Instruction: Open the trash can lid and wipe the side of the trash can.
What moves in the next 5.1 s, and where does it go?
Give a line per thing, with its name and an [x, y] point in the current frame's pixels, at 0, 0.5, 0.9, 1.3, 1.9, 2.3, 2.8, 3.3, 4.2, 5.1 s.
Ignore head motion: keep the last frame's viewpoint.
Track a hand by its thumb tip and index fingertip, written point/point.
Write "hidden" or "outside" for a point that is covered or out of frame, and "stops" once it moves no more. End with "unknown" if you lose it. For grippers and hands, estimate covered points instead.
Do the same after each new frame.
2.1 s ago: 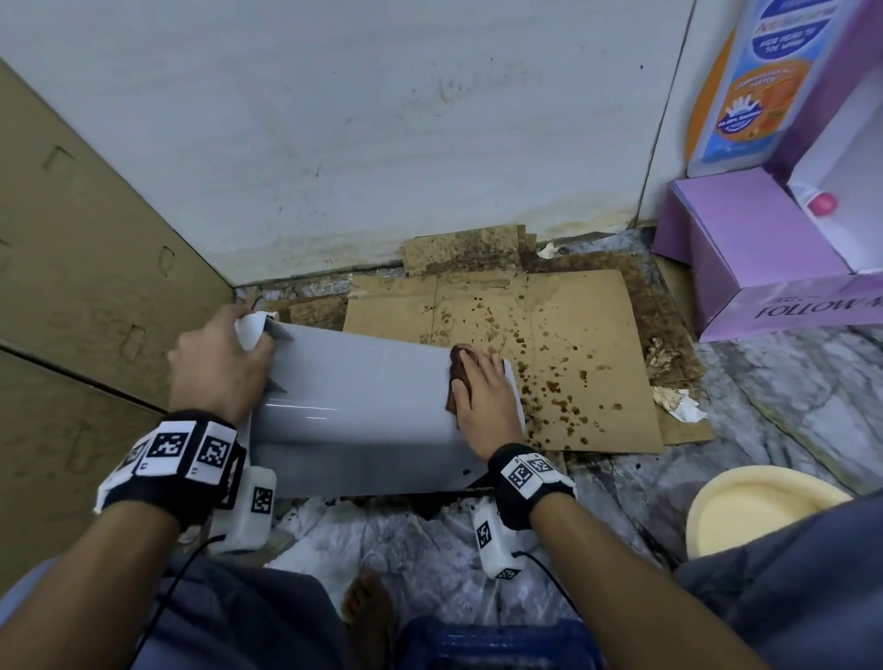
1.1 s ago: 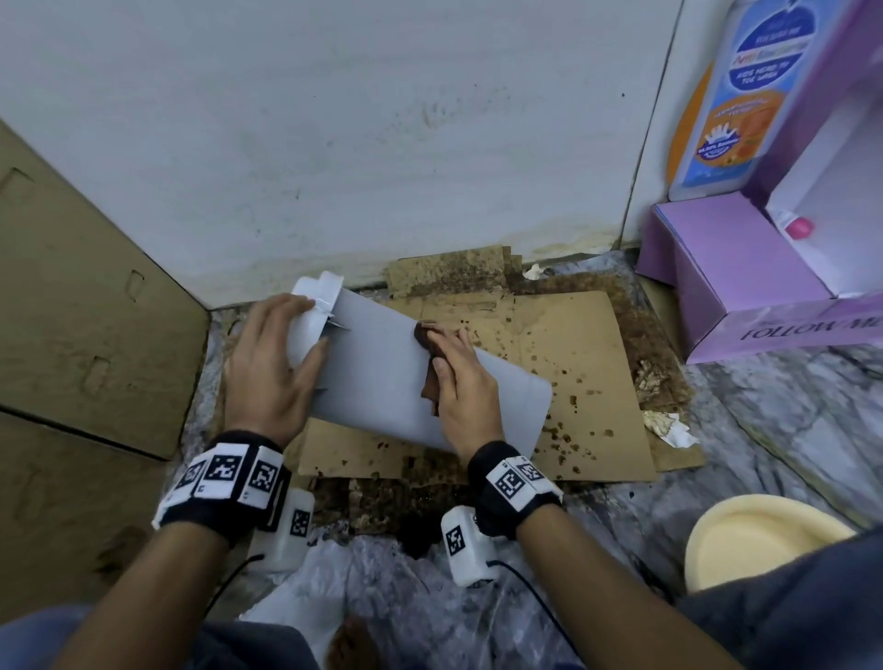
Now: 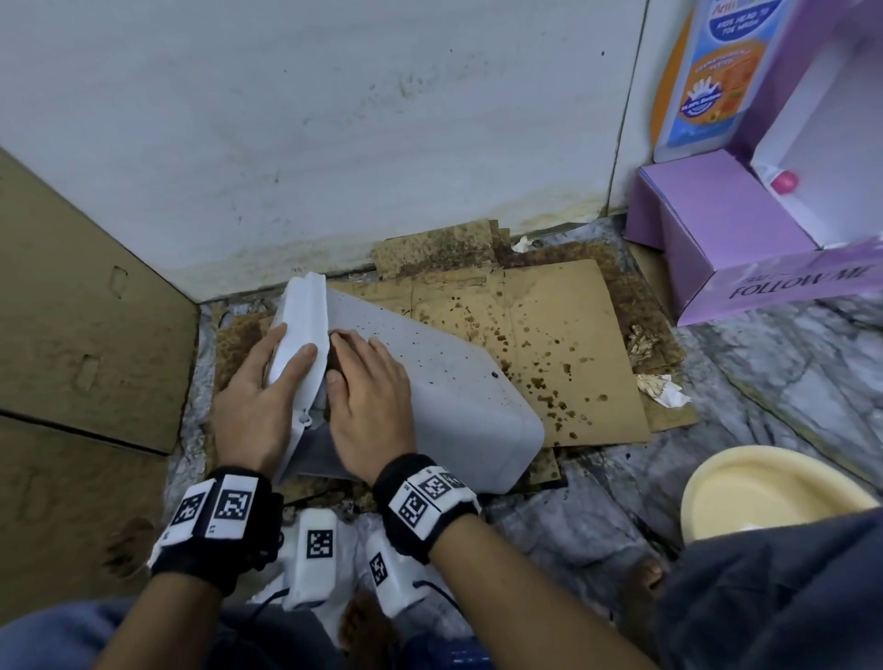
grey pedal trash can with white lid: [403, 387] [388, 385] [393, 385] [399, 381] [405, 381] [407, 378] [404, 380] [402, 383] [394, 403] [392, 402]
dark brown wiping cloth: [333, 362] [405, 392] [373, 385] [412, 388] [467, 410] [459, 405] [423, 395] [496, 412] [342, 405] [350, 407]
left hand: [305, 344]/[286, 320] [315, 345]/[293, 321] [310, 341]/[293, 318] [329, 331]/[308, 308] [338, 327]/[318, 304] [321, 321]/[303, 300] [312, 328]/[295, 305] [322, 326]/[303, 302] [324, 395]/[289, 359] [320, 378]/[287, 343]
right hand: [337, 372]/[337, 334] [412, 387]/[408, 358] [380, 379]/[377, 346] [418, 378]/[412, 351] [476, 399]/[468, 378] [471, 393]/[464, 371] [432, 386]/[428, 360] [503, 407]/[498, 388] [346, 413]/[347, 369] [356, 416]/[359, 372]

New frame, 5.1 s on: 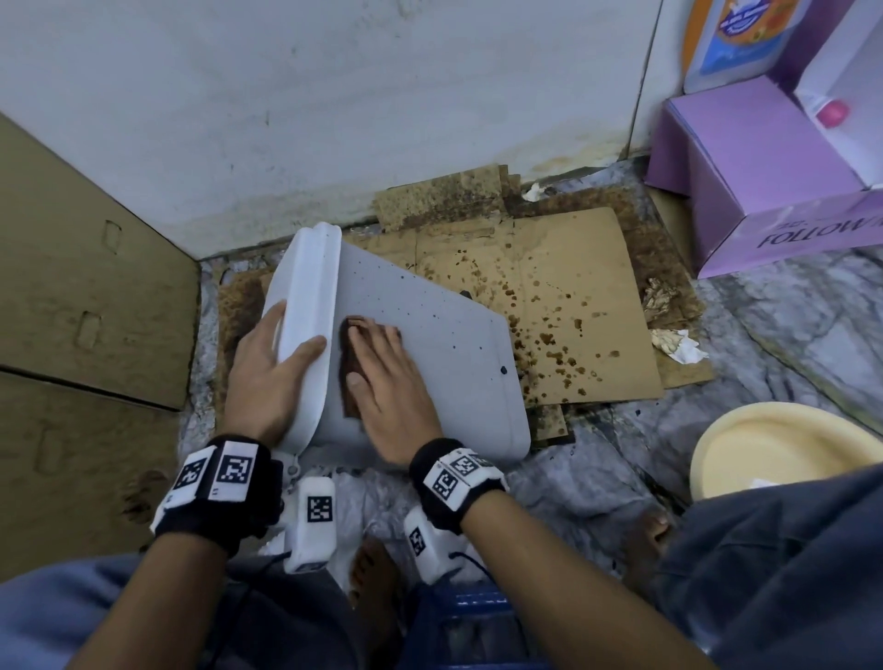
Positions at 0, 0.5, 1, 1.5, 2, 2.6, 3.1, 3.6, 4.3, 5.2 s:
dark brown wiping cloth: [349, 362] [401, 355] [479, 369] [488, 366] [461, 361] [374, 359] [337, 336] [360, 328] [411, 342] [476, 352]
left hand: [315, 332]/[281, 296] [323, 309]/[291, 276] [326, 310]/[297, 276] [320, 312]/[295, 280] [316, 315]/[292, 284] [322, 323]/[294, 287] [307, 330]/[281, 298] [321, 335]/[291, 313] [319, 327]/[284, 286] [322, 322]/[292, 283]
right hand: [355, 371]/[358, 325] [403, 358]/[410, 323] [478, 372]/[482, 364] [486, 371]/[498, 348] [462, 366]/[471, 335] [378, 366]/[378, 324] [337, 345]/[343, 299] [361, 336]/[369, 294] [410, 349]/[423, 311] [472, 352]/[484, 343]

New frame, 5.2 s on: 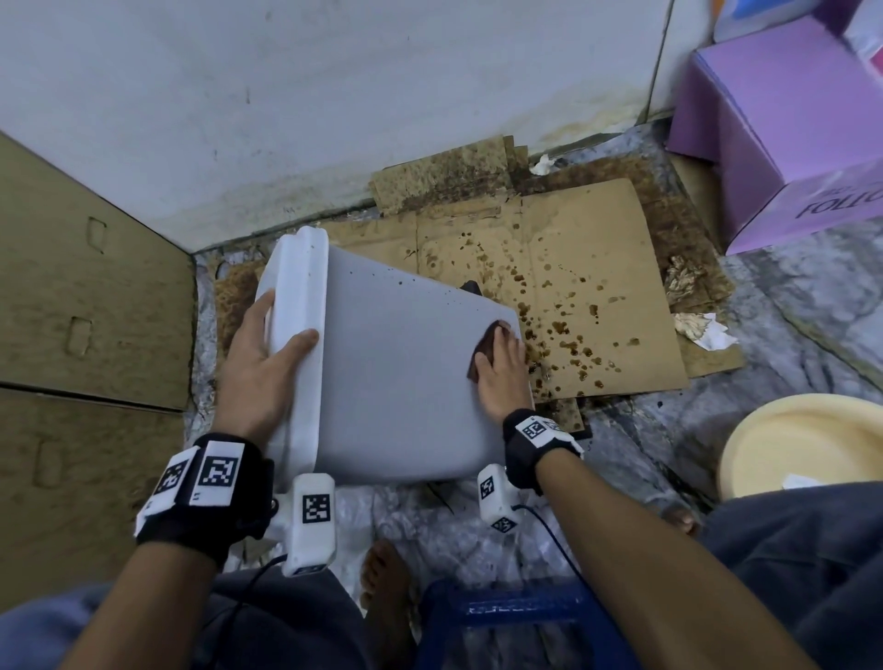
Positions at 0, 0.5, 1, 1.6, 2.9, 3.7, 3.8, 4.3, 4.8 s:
grey pedal trash can with white lid: [386, 365] [386, 369] [389, 374] [372, 378] [378, 376] [387, 375] [386, 375] [380, 372] [389, 374]
dark brown wiping cloth: [484, 348] [490, 351] [372, 353] [380, 309] [405, 312] [467, 320] [491, 327] [432, 315] [507, 320]
left hand: [310, 331]/[276, 286] [313, 333]/[280, 290] [317, 337]/[281, 296] [313, 349]/[272, 305] [312, 351]/[271, 303] [311, 354]/[273, 307] [313, 355]/[275, 307] [308, 355]/[277, 305] [322, 357]/[283, 310]
right hand: [479, 350]/[492, 337] [486, 356]/[500, 334] [376, 362]/[377, 313] [379, 317]/[388, 272] [407, 320]/[411, 278] [466, 322]/[479, 290] [490, 326]/[504, 300] [435, 316]/[438, 280] [514, 328]/[510, 304]

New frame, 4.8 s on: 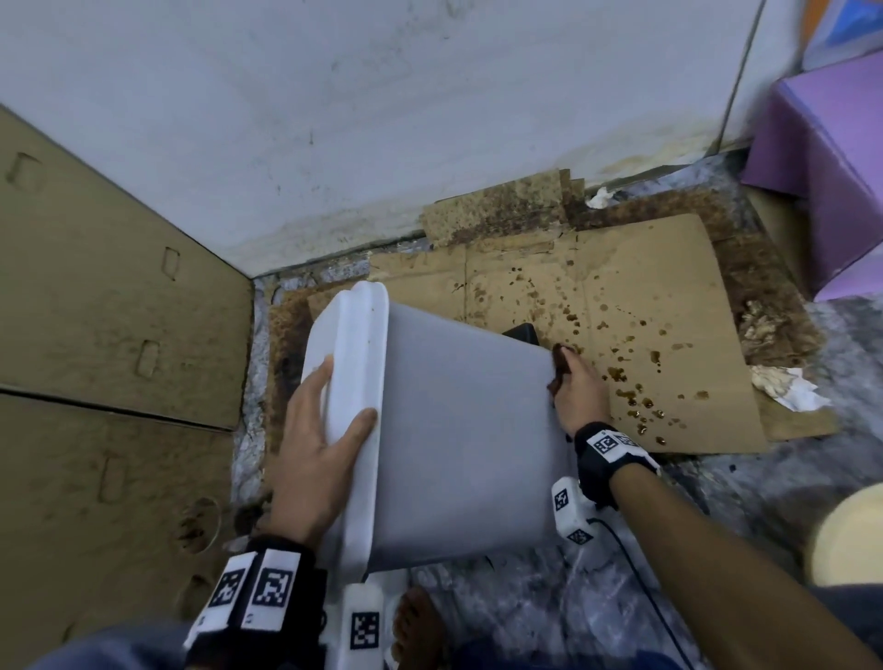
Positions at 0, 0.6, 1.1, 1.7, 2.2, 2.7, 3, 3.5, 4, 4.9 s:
grey pedal trash can with white lid: [435, 431] [420, 448] [396, 459] [393, 457] [412, 443] [424, 441] [414, 444] [398, 390] [417, 374] [419, 394]
dark brown wiping cloth: [559, 366] [344, 368] [361, 359] [365, 347] [402, 308] [455, 373] [455, 395] [439, 348] [462, 326] [370, 341]
left hand: [369, 412]/[333, 358] [371, 408]/[327, 359] [367, 413]/[325, 359] [364, 420]/[327, 356] [378, 420]/[339, 365] [390, 385]/[318, 337] [366, 388]/[317, 354] [343, 328]/[297, 243] [372, 385]/[355, 275] [328, 292]/[303, 264]
right hand: [566, 376]/[562, 349] [363, 370]/[337, 339] [356, 362]/[348, 329] [357, 356]/[354, 317] [385, 279]/[384, 282] [440, 345]/[435, 330] [441, 370]/[433, 352] [436, 322]/[430, 296] [464, 297]/[459, 267] [374, 339]/[368, 297]

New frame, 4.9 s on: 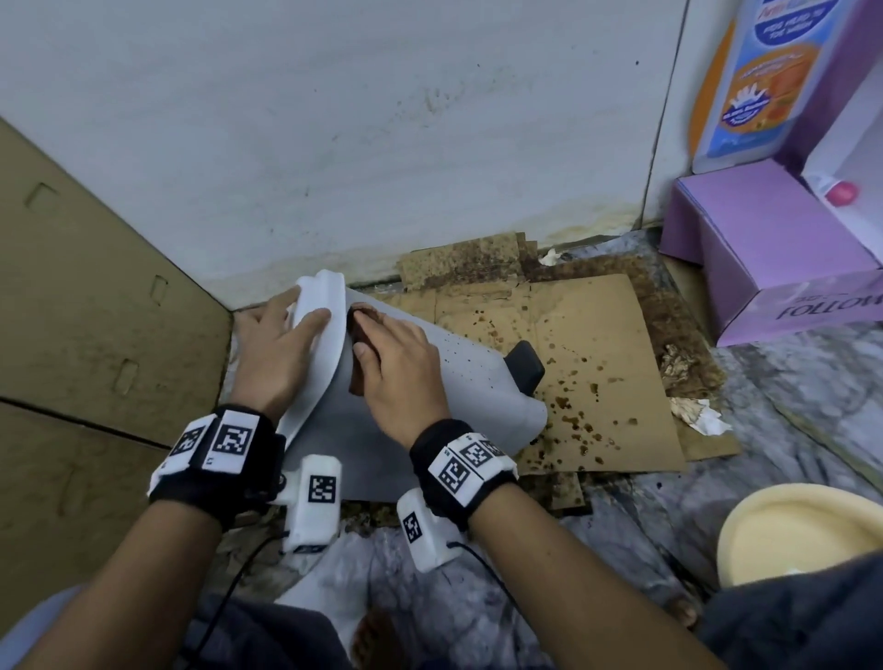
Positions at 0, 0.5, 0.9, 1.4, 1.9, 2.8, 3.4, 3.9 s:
dark brown wiping cloth: [357, 345] [410, 371] [364, 366] [440, 398] [477, 402] [437, 401] [462, 421] [513, 444]
left hand: [328, 303]/[305, 284] [347, 304]/[315, 276] [345, 319]/[314, 288] [340, 333]/[311, 296] [330, 332]/[303, 297] [329, 324]/[305, 289] [307, 323]/[288, 293] [313, 316]/[292, 288]
right hand: [361, 342]/[358, 311] [411, 374]/[415, 332] [364, 371]/[369, 323] [442, 397]/[450, 362] [484, 398]/[483, 389] [439, 397]/[444, 364] [465, 422]/[474, 386] [532, 429]/[538, 403]

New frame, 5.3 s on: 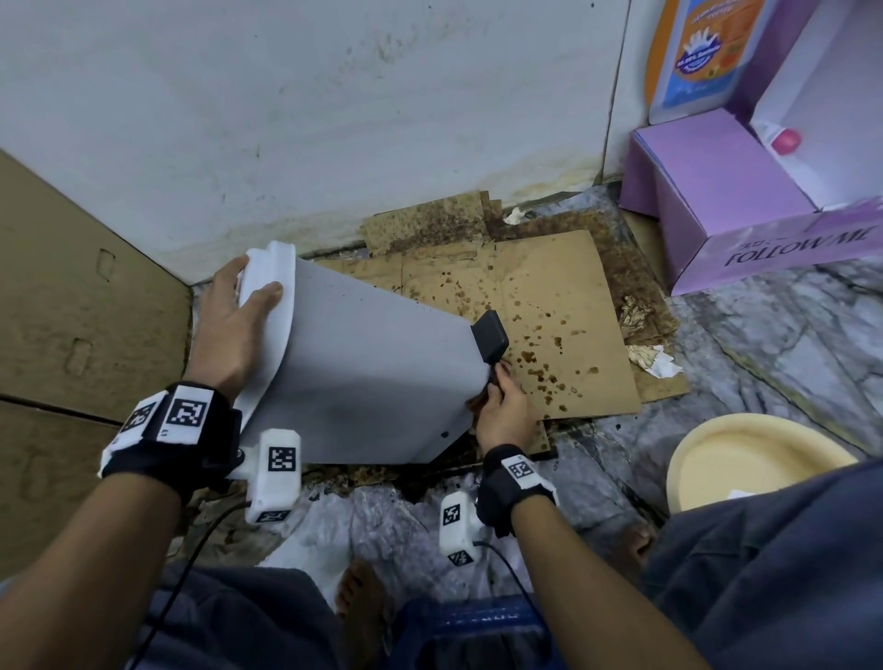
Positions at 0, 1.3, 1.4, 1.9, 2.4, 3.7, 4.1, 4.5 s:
grey pedal trash can with white lid: [356, 362] [346, 389] [343, 389] [346, 399] [351, 390] [343, 400] [352, 408] [342, 408]
dark brown wiping cloth: [481, 394] [308, 360] [332, 344] [311, 361] [354, 361] [426, 364] [408, 364] [391, 364]
left hand: [275, 281]/[249, 253] [269, 321]/[231, 284] [277, 324]/[235, 288] [274, 344]/[235, 299] [284, 332]/[246, 290] [255, 357]/[216, 329] [275, 372]/[232, 343] [254, 374]/[216, 345]
right hand: [496, 385]/[497, 362] [303, 341]/[300, 287] [332, 340]/[336, 291] [310, 352]/[307, 304] [354, 356]/[352, 315] [423, 365]/[435, 334] [436, 341]/[454, 348] [394, 348]/[401, 352]

